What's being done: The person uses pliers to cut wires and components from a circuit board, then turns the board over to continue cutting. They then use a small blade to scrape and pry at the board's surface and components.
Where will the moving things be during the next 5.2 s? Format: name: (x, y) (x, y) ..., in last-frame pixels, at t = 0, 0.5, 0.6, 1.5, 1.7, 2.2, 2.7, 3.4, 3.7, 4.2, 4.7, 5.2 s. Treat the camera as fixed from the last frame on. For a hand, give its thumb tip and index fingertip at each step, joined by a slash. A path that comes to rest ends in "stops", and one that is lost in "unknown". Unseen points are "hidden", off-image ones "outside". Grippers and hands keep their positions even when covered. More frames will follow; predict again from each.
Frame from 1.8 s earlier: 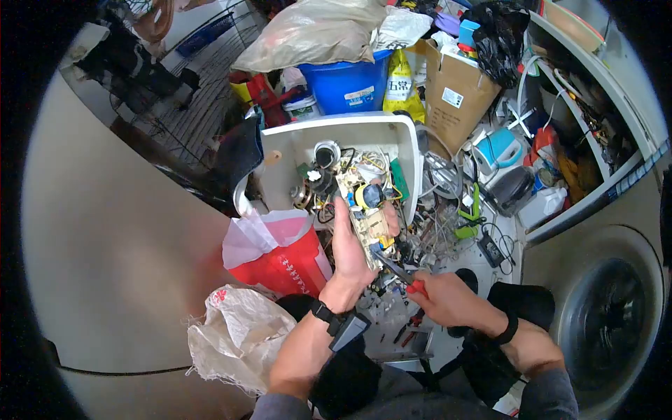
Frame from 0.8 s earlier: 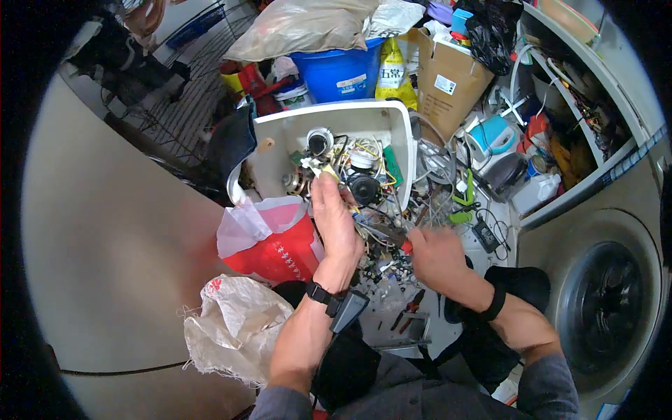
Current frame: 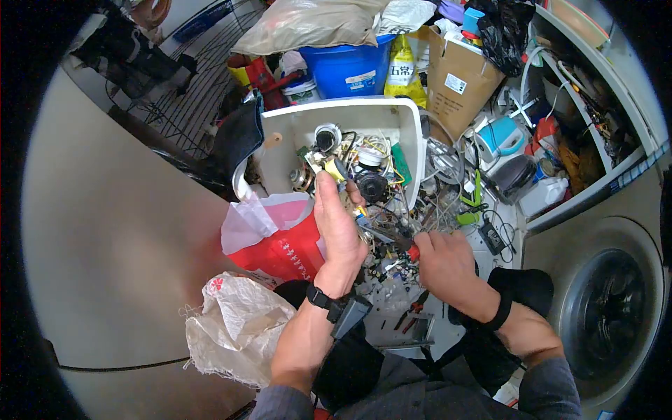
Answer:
green and cream circuit board: (345, 192) (352, 199) (353, 199) (362, 192) (366, 188) (383, 186) (398, 192) (371, 210) (364, 205) (355, 203) (379, 207) (381, 228)
red-handled long-nose pliers: (408, 248) (405, 263) (406, 262) (414, 252) (419, 260) (412, 288) (417, 274) (401, 300) (397, 285) (403, 262) (408, 277) (412, 318)
left hand: (312, 177)/(344, 177) (318, 175)/(353, 175) (320, 174)/(355, 174) (321, 176)/(363, 164) (323, 170)/(365, 151) (341, 159)/(396, 140) (356, 163)/(412, 152) (306, 181)/(393, 186) (317, 166)/(372, 189) (300, 177)/(358, 185) (372, 178)/(393, 160) (359, 244)/(412, 191)
right hand: (422, 255)/(422, 247) (399, 283)/(407, 275) (401, 282)/(407, 275) (422, 266)/(419, 248) (431, 270)/(430, 254) (411, 311)/(414, 311) (412, 294)/(401, 301) (400, 325)/(408, 339) (384, 307)/(397, 319) (402, 268)/(412, 265) (400, 291)/(409, 295) (427, 335)/(425, 360)

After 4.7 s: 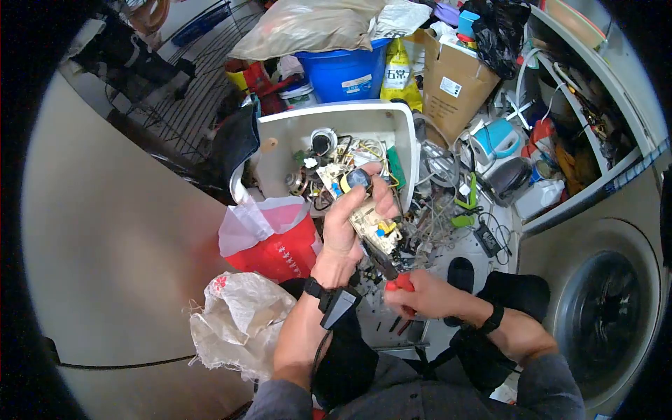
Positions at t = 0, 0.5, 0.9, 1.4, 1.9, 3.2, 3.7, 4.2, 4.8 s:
green and cream circuit board: (364, 212) (360, 233) (345, 214) (349, 216) (355, 209) (349, 216) stops
red-handled long-nose pliers: (396, 279) (396, 320) (385, 289) (395, 259) (409, 257) (406, 271) (412, 251) (415, 243) (405, 271)
left hand: (356, 185)/(379, 166) (340, 248)/(391, 198) (338, 195)/(368, 160) (339, 185)/(340, 169) (342, 184)/(351, 163) (340, 186)/(352, 173) (329, 181)/(337, 191) (331, 180)/(338, 193) (344, 189)/(343, 200)
right hand: (388, 293)/(398, 298) (409, 337)/(409, 361) (384, 309)/(370, 320) (394, 277)/(396, 245) (407, 272)/(407, 245) (396, 291)/(408, 299) (416, 266)/(421, 250) (426, 253)/(428, 241) (396, 290)/(408, 295)

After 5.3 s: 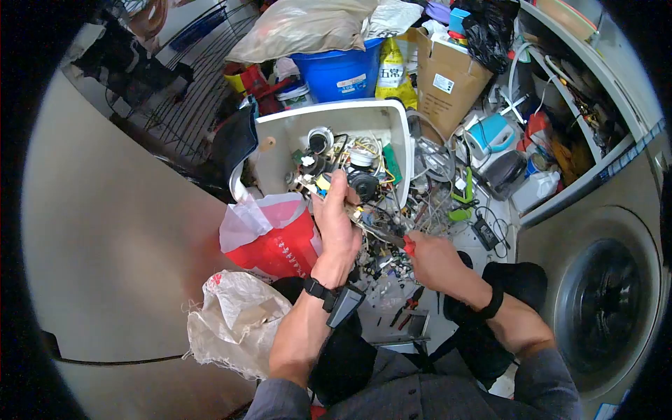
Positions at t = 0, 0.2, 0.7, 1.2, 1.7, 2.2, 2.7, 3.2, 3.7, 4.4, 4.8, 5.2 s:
green and cream circuit board: (350, 209) (352, 209) (354, 192) (360, 196) (357, 194) (364, 191) (371, 202) (369, 205) (363, 200) (363, 204) stops
red-handled long-nose pliers: (405, 244) (407, 241) (410, 245) (415, 212) (408, 199) (415, 209) (427, 232) (429, 242) (427, 236) (433, 243) (434, 252) (429, 249)
left hand: (334, 173)/(340, 186) (334, 174)/(339, 185) (361, 194)/(361, 163) (362, 181)/(346, 178) (358, 183)/(348, 181) (362, 181)/(356, 175) (370, 191)/(367, 180) (369, 195)/(363, 179) (372, 198)/(368, 180) (374, 208)/(374, 192) (379, 218)/(380, 198) (380, 218)/(381, 196)
right hand: (413, 255)/(413, 242) (417, 253)/(417, 238) (405, 257)/(411, 255) (428, 222)/(428, 217) (419, 202)/(422, 199) (417, 219)/(424, 221) (426, 245)/(431, 243) (425, 259)/(427, 255) (423, 247)/(429, 243) (428, 257)/(432, 254) (427, 268)/(425, 268) (425, 263)/(427, 259)

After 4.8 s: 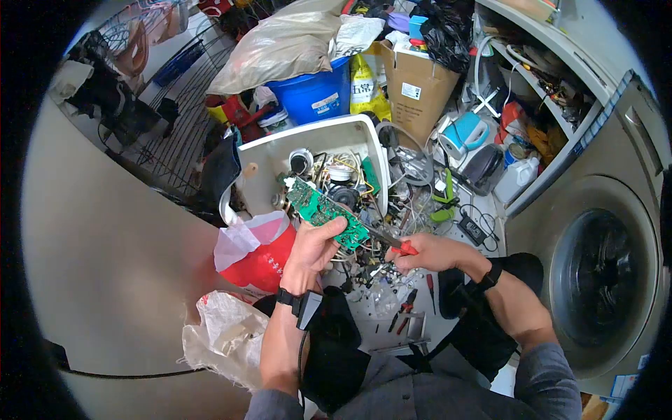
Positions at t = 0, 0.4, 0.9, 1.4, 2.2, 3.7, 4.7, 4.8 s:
green and cream circuit board: (329, 213) (329, 213) (332, 216) (332, 214) (326, 205) (343, 220) (357, 208) (360, 209)
red-handled long-nose pliers: (402, 247) (399, 246) (399, 247) (399, 251) (386, 217) (434, 317) (393, 201) (394, 199)
left hand: (342, 220)/(342, 203) (343, 220)/(343, 201) (348, 222)/(346, 204) (347, 221)/(346, 203) (337, 198)/(337, 194) (360, 227)/(355, 219) (326, 192)/(360, 190) (329, 190)/(362, 189)
right hand: (397, 262)/(397, 264) (396, 259)/(399, 255) (398, 262)/(398, 251) (393, 267)/(397, 265) (390, 224)/(394, 220) (432, 323)/(436, 324) (378, 219)/(382, 213) (377, 218)/(383, 215)

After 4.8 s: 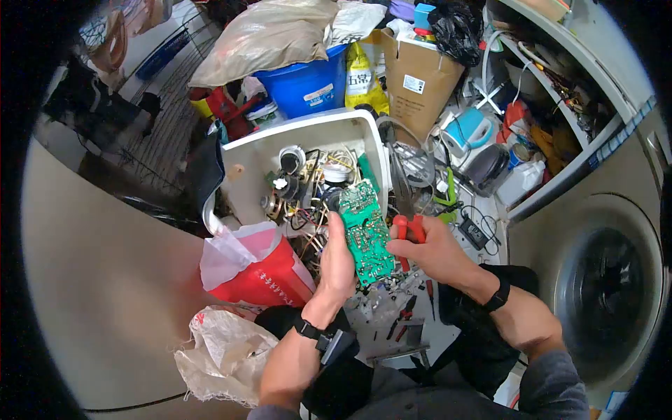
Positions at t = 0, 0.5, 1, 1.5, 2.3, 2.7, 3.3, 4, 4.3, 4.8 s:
green and cream circuit board: (366, 233) (372, 232) (367, 229) (349, 239) (349, 237) (351, 239) (348, 240) (353, 239) stops
red-handled long-nose pliers: (407, 223) (410, 222) (402, 228) (435, 206) (407, 262) (404, 268) (399, 264) (399, 257) (398, 260) (407, 270)
left hand: (329, 212)/(368, 207) (341, 210)/(376, 210) (380, 221)/(353, 202) (327, 225)/(353, 190) (322, 209)/(360, 188) (329, 209)/(362, 199) (327, 214)/(350, 199) (329, 213)/(349, 199) (326, 210)/(351, 200) (329, 205)/(369, 194)
right hand: (388, 246)/(394, 240) (395, 247)/(401, 242) (391, 248)/(398, 241) (414, 231)/(403, 220) (407, 285)/(401, 280) (407, 292)/(405, 290) (401, 286)/(403, 279) (400, 274)/(403, 264) (404, 271)/(410, 263) (408, 290)/(404, 290)

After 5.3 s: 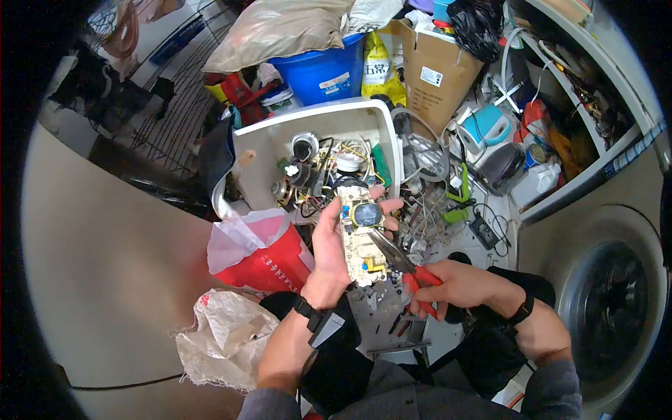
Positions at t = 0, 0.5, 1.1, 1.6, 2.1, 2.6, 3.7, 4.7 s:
green and cream circuit board: (363, 236) (367, 246) (373, 246) (365, 240) (372, 247) (363, 248) (369, 247) (352, 239)
red-handled long-nose pliers: (413, 272) (423, 278) (415, 266) (417, 280) (415, 292) (402, 273) (412, 270) (396, 300)
left hand: (336, 195)/(380, 187) (360, 205)/(398, 209) (354, 201)/(400, 207) (341, 196)/(390, 194) (353, 204)/(399, 207) (342, 205)/(383, 208) (347, 208)/(379, 209) (328, 202)/(358, 204)
right hand: (417, 296)/(412, 296) (420, 302)/(420, 308) (432, 274)/(436, 266) (420, 298)/(421, 297) (419, 312)/(408, 320) (398, 290)/(403, 300) (407, 287)/(419, 300) (387, 312)/(398, 328)

